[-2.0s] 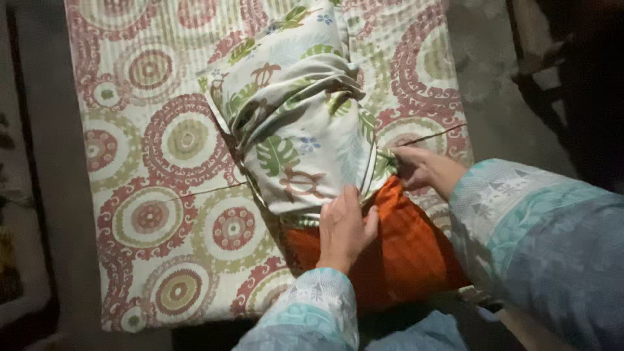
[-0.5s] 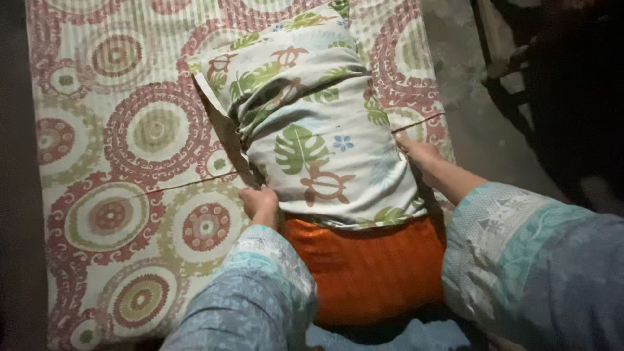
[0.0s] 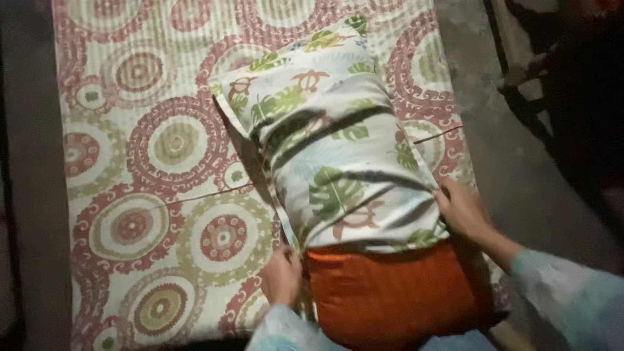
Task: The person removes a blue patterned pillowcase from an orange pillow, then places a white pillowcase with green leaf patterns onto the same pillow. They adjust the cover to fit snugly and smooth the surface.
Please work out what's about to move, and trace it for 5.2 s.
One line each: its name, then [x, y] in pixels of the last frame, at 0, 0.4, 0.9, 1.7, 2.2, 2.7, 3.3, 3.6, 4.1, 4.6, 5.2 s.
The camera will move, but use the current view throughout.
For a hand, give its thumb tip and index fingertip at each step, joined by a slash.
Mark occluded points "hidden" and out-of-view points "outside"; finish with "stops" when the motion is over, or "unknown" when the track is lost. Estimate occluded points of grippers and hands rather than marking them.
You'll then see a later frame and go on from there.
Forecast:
white leaf-patterned pillowcase: [330, 146] [322, 154] [323, 149] [329, 162] [320, 145] [335, 161] [274, 154] [258, 155] [257, 177] [249, 174] [269, 171]
orange pillow: [390, 292] [387, 298] [385, 298] [390, 306] [387, 291] [389, 316] [359, 264] [354, 284] [357, 293] [371, 273] [375, 285]
left hand: [294, 254]/[290, 250] [297, 222]/[294, 219] [283, 222]/[278, 213] [289, 233]/[281, 229] [294, 228]/[286, 231] [304, 205]/[300, 214] [273, 232]/[267, 227] [277, 217]/[268, 197] [267, 259]/[262, 251] [324, 227]/[324, 213] [332, 233]/[318, 216]
right hand: [434, 192]/[438, 192] [401, 174]/[403, 168] [421, 163]/[421, 156] [421, 177]/[424, 169] [412, 171]/[414, 169] [402, 175]/[393, 178] [290, 260]/[288, 245] [326, 202]/[319, 184] [349, 219]/[341, 210] [376, 198]/[381, 205] [372, 214]/[371, 206]

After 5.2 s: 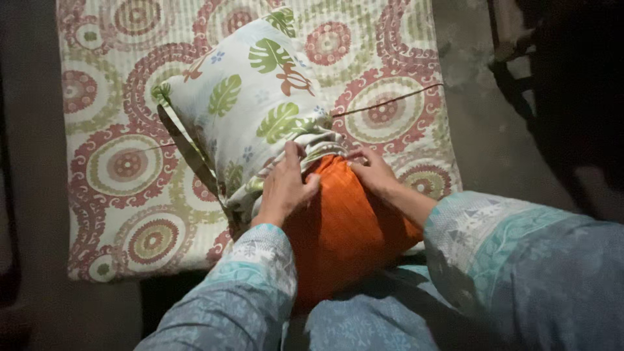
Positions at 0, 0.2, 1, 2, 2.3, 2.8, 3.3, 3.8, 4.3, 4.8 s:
white leaf-patterned pillowcase: [253, 109] [254, 116] [250, 117] [268, 131] [265, 139] [263, 137] [271, 124] [276, 161] [162, 275] [196, 211]
orange pillow: [346, 224] [346, 229] [346, 232] [350, 243] [347, 244] [338, 239] [355, 226] [423, 199] [355, 193] [353, 241]
left hand: [309, 169]/[296, 151] [301, 167]/[298, 151] [323, 171]/[299, 154] [263, 228]/[250, 212] [261, 250]/[240, 242] [253, 248]/[251, 244] [288, 220]/[296, 219] [376, 261]/[373, 266] outside [280, 272]/[268, 259]
right hand: [350, 164]/[350, 158] [349, 163]/[342, 155] [357, 186]/[345, 151] [374, 179]/[385, 191] [371, 181]/[374, 188] [390, 177]/[390, 184] [399, 197]/[407, 219] [413, 181]/[392, 178] [365, 166]/[400, 161] [369, 230]/[386, 225]

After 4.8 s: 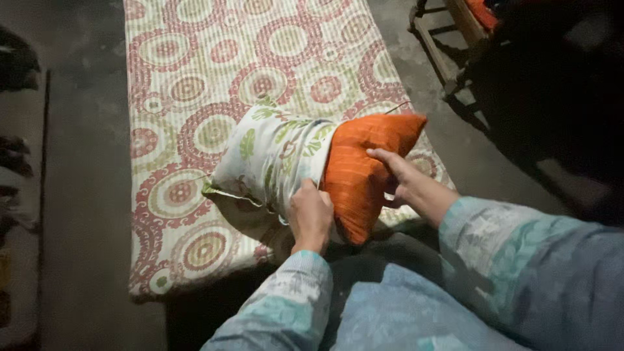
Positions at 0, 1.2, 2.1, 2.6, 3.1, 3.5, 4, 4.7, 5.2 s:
white leaf-patterned pillowcase: [275, 156] [258, 158] [270, 156] [262, 150] [269, 133] [269, 129] [269, 130] [277, 130] [271, 128]
orange pillow: [363, 166] [351, 121] [357, 155] [347, 173] [343, 196] [344, 192] [343, 193] [345, 187] [346, 188]
left hand: [323, 190]/[314, 190] [301, 149]/[303, 153] [313, 174]/[301, 161] [307, 119]/[307, 114] [300, 137]/[296, 143] [304, 150]/[312, 138] [288, 143]/[288, 141] [300, 148]/[305, 137] [303, 149]/[300, 142]
right hand: [370, 152]/[381, 166] [332, 160]/[352, 113] [373, 128]/[373, 127] [366, 148]/[366, 113] [368, 173]/[355, 132] [368, 172]/[353, 135] [367, 169]/[347, 136] [370, 163]/[356, 127] [374, 166]/[358, 124]

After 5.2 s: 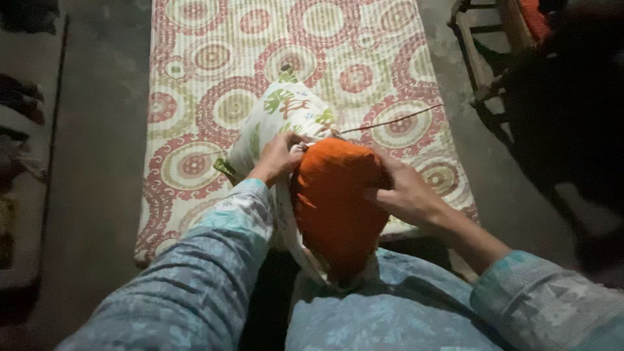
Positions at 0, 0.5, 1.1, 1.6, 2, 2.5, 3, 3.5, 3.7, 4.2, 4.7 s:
white leaf-patterned pillowcase: [273, 125] [270, 118] [249, 101] [276, 115] [256, 153] [262, 185] [290, 208] [322, 213] [336, 200] [323, 202] [304, 183]
orange pillow: [339, 205] [333, 202] [336, 160] [298, 211] [290, 245] [308, 270] [351, 277] [419, 253] hidden hidden hidden
left hand: [303, 152]/[302, 144] [303, 131]/[299, 132] [324, 104]/[331, 101] [271, 151]/[260, 148] [224, 194]/[228, 192] [266, 265]/[260, 246] [297, 276]/[313, 281] [406, 281]/[406, 275] [376, 254]/[378, 260] [267, 201]/[262, 202] [251, 172]/[240, 166]
right hand: [370, 193]/[363, 142] [364, 198]/[357, 150] [339, 174]/[335, 119] [314, 221]/[287, 177] [281, 218]/[279, 189] [319, 217]/[319, 201] [362, 250]/[375, 226] [413, 223]/[400, 222] [426, 204]/[422, 202] [335, 177]/[332, 171] [309, 172]/[311, 166]

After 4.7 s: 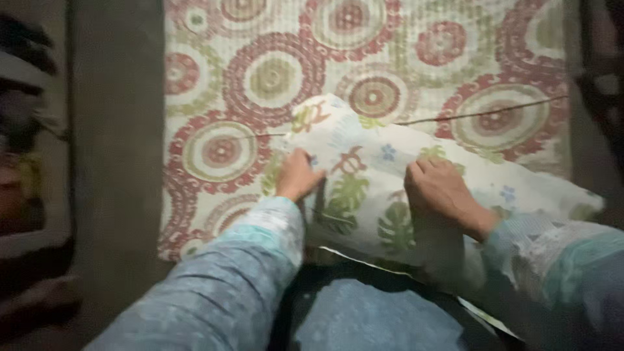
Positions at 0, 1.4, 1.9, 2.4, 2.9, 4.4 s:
white leaf-patterned pillowcase: [400, 195] [376, 195] [387, 192] [412, 203] [409, 189] [406, 218]
left hand: [326, 170]/[308, 157] [307, 177]/[283, 152] [396, 144]/[376, 128] [488, 123]/[466, 127] [603, 138]/[587, 141] [552, 303]/[549, 306]
right hand: [409, 183]/[413, 173] [375, 167]/[385, 140] [516, 130]/[508, 140] [522, 172]/[502, 176] [503, 191]/[486, 190] [542, 264]/[523, 258]

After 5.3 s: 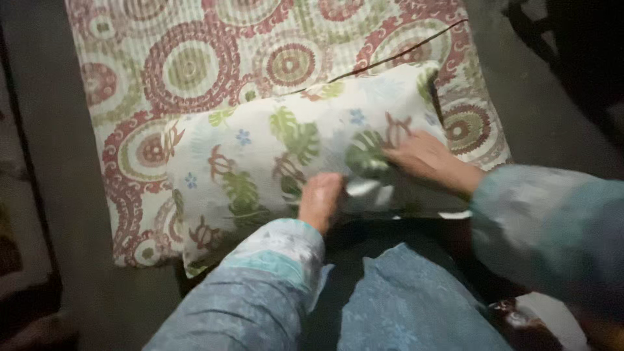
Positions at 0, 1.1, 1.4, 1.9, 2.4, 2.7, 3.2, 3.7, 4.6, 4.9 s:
white leaf-patterned pillowcase: [307, 161] [299, 154] [292, 155] [301, 152] [289, 163] [295, 156] [304, 160] [316, 164] [295, 168] [296, 168]
left hand: [339, 191]/[336, 189] [230, 158]/[219, 139] [237, 127]/[226, 112] [307, 130]/[293, 106] [347, 124]/[336, 95] [378, 149]/[372, 117] [298, 145]/[268, 125] [179, 188]/[188, 207] [255, 155]/[230, 136] [321, 148]/[298, 118]
right hand: [397, 158]/[394, 158] [242, 157]/[251, 129] [246, 121]/[259, 102] [334, 124]/[346, 97] [389, 116]/[414, 100] [383, 131]/[389, 107] [337, 149]/[347, 119] [234, 168]/[240, 134] [291, 150]/[301, 115] [357, 133]/[377, 102]

